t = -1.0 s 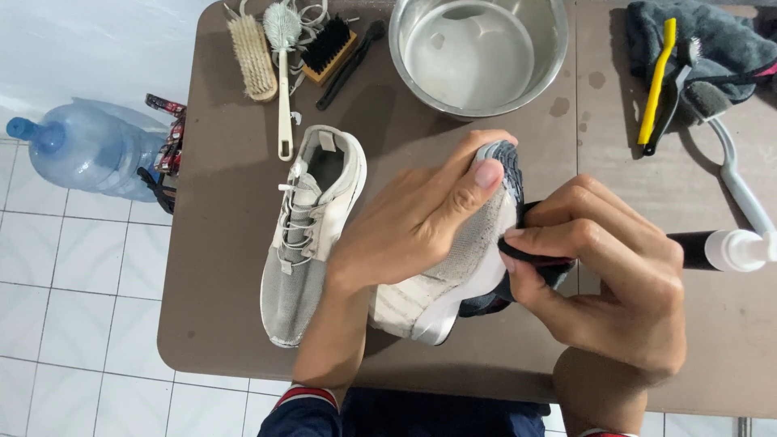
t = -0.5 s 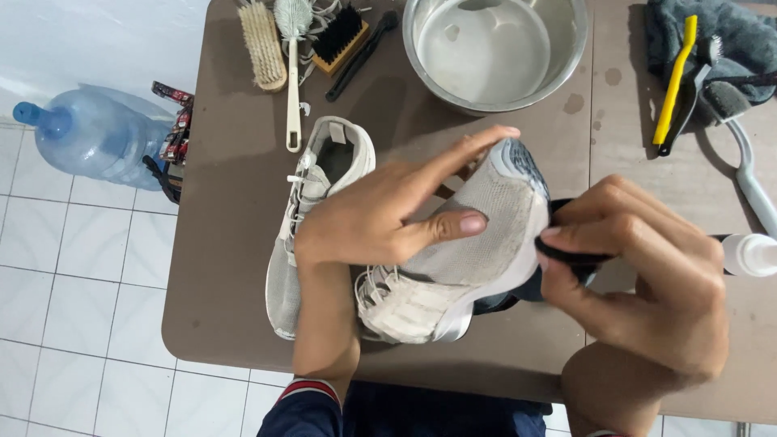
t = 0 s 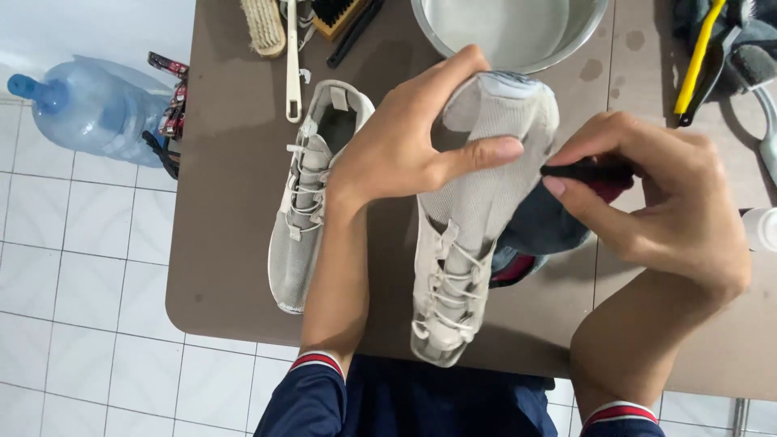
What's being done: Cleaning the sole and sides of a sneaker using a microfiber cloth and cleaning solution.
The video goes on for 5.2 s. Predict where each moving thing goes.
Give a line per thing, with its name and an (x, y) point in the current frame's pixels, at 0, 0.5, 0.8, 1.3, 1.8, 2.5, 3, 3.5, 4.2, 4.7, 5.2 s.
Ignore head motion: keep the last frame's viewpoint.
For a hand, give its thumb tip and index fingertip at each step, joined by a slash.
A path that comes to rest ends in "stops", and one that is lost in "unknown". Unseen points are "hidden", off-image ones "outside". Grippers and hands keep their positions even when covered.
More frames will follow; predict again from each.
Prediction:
light gray sneaker with white sole: (476, 209) (491, 227) (495, 221) (500, 217) (502, 213) (477, 213) (455, 234) (458, 238) (398, 236) stops
small black brush: (588, 175) (557, 190) (564, 185) (567, 173) (562, 168) (510, 158) (490, 159) (526, 148) (488, 138) (474, 145) (473, 148)
left hand: (520, 147)/(485, 103) (513, 101)/(460, 114) (511, 101)/(462, 110) (502, 229)/(516, 48) (476, 290)/(525, 127) (467, 302)/(466, 270) (425, 272)/(413, 264) (461, 307)/(459, 228) (327, 266)/(336, 234) (353, 344)/(363, 321) (336, 335)/(349, 318)
right hand: (548, 178)/(559, 167) (495, 191)/(553, 201) (509, 178)/(574, 199) (520, 166)/(570, 189) (516, 161)/(568, 184) (477, 150)/(531, 170) (455, 158)/(487, 175) (488, 147)/(499, 157) (441, 140)/(468, 141) (438, 144)/(466, 165) (441, 148)/(458, 166)

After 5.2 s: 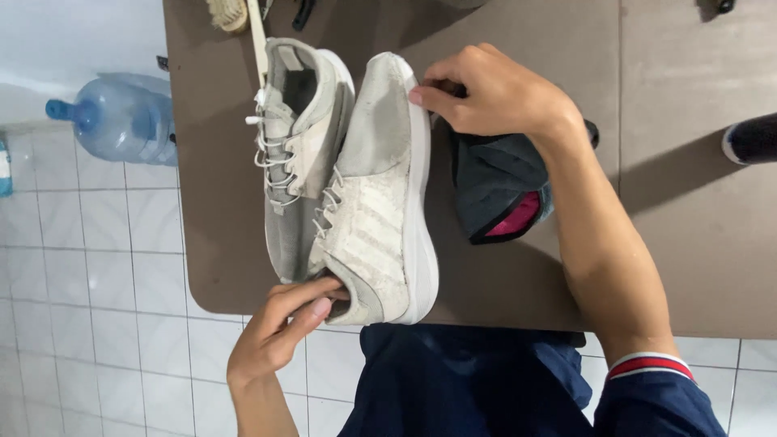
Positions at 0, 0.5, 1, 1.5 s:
left hand: (327, 307)/(344, 289) (389, 352)/(361, 323) (376, 329)/(360, 315) (398, 318)/(396, 279)
right hand: (414, 96)/(439, 113) (417, 97)/(437, 115) (418, 106)/(451, 127) (430, 110)/(435, 134)

